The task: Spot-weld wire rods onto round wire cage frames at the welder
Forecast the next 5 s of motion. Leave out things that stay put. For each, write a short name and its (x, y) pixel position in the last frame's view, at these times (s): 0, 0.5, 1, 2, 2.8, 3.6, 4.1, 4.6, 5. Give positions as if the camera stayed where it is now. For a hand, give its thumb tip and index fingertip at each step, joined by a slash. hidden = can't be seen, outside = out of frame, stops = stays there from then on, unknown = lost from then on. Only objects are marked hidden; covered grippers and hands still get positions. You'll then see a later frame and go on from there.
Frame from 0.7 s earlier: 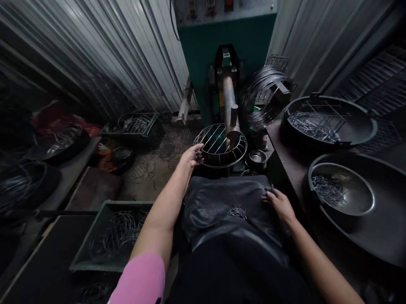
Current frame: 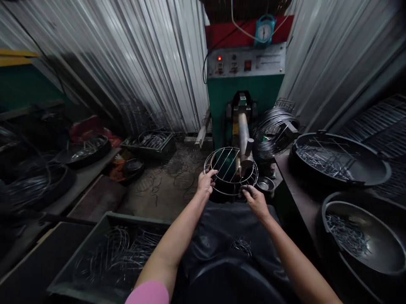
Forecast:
right hand: (243, 190)/(240, 189) (240, 191)/(238, 191) (242, 187)/(240, 187) (243, 183)/(242, 182) (265, 224)/(260, 219) (243, 191)/(241, 189) (266, 226)/(268, 225) (245, 192)/(243, 191) (243, 186)/(242, 186)

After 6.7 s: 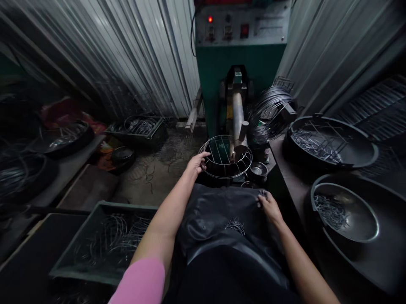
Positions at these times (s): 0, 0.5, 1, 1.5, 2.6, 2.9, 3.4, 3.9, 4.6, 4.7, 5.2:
left hand: (210, 153)/(204, 155) (207, 157)/(200, 160) (208, 158)/(201, 161) (209, 157)/(201, 160) (212, 154)/(204, 156) (211, 154)/(203, 157) (212, 155)/(203, 155) (212, 155)/(204, 157) (212, 154)/(204, 158) (213, 154)/(204, 159) (202, 147)/(199, 152)
right hand: (258, 195)/(257, 191) (262, 205)/(263, 203) (265, 208)/(266, 209) (261, 199)/(261, 200) (236, 168)/(235, 168) (250, 168)/(248, 168) (238, 172)/(237, 173) (238, 170)/(236, 171) (238, 168)/(236, 169) (238, 167)/(236, 168) (258, 195)/(257, 194)

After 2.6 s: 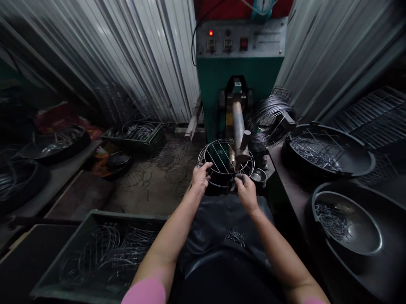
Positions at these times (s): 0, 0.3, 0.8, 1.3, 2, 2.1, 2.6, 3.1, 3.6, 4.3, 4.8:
left hand: (212, 163)/(204, 165) (211, 163)/(202, 166) (212, 164)/(203, 164) (211, 164)/(203, 166) (212, 163)/(203, 167) (212, 163)/(204, 168) (202, 156)/(199, 160) (205, 165)/(197, 167) (211, 163)/(203, 165) (213, 162)/(204, 163) (211, 159)/(205, 165)
right hand: (236, 178)/(235, 178) (250, 178)/(248, 178) (238, 182)/(237, 183) (238, 180)/(236, 181) (238, 178)/(236, 178) (238, 177)/(236, 178) (259, 206)/(257, 204) (230, 185)/(229, 186) (248, 180)/(245, 179) (238, 179)/(236, 179) (244, 179)/(241, 178)

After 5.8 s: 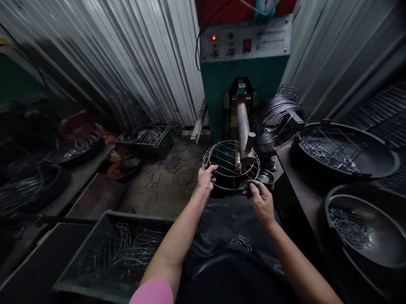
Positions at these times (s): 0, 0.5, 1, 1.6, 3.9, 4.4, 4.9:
left hand: (218, 164)/(209, 165) (218, 164)/(210, 164) (218, 164)/(209, 166) (218, 164)/(210, 167) (208, 165)/(205, 169) (211, 168)/(206, 173) (212, 165)/(205, 170)
right hand: (249, 183)/(245, 180) (243, 182)/(240, 180) (242, 180)/(239, 179) (242, 179)/(240, 179) (265, 234)/(262, 236) (262, 228)/(256, 227) (263, 243)/(251, 231)

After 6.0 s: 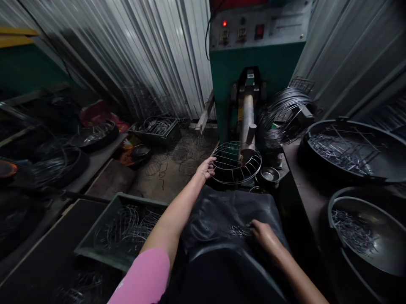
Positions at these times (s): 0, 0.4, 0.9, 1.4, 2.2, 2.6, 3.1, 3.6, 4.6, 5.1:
round wire cage frame: (236, 163) (229, 162) (226, 161) (228, 160) (233, 156) (233, 156) (234, 156) (233, 158) (231, 159) (230, 159)
right hand: (253, 228)/(249, 229) (260, 228)/(255, 226) (259, 226)/(263, 227) (254, 205)/(258, 209) (241, 177)/(241, 178) (242, 177)/(241, 178) (243, 174)/(242, 175) (253, 178)/(251, 178) (265, 214)/(266, 211) (246, 180)/(245, 179)

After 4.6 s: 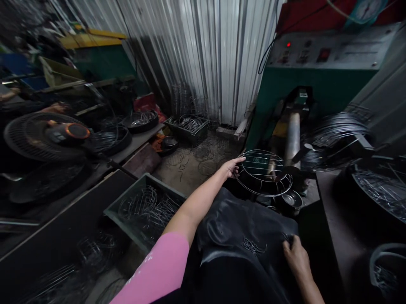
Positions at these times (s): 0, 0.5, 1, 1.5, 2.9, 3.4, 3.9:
right hand: (286, 240)/(287, 237) (279, 197)/(276, 196) (274, 194)/(271, 193) (276, 193)/(273, 194) (270, 191)/(266, 191) (274, 192)/(269, 191) (272, 194)/(268, 193)

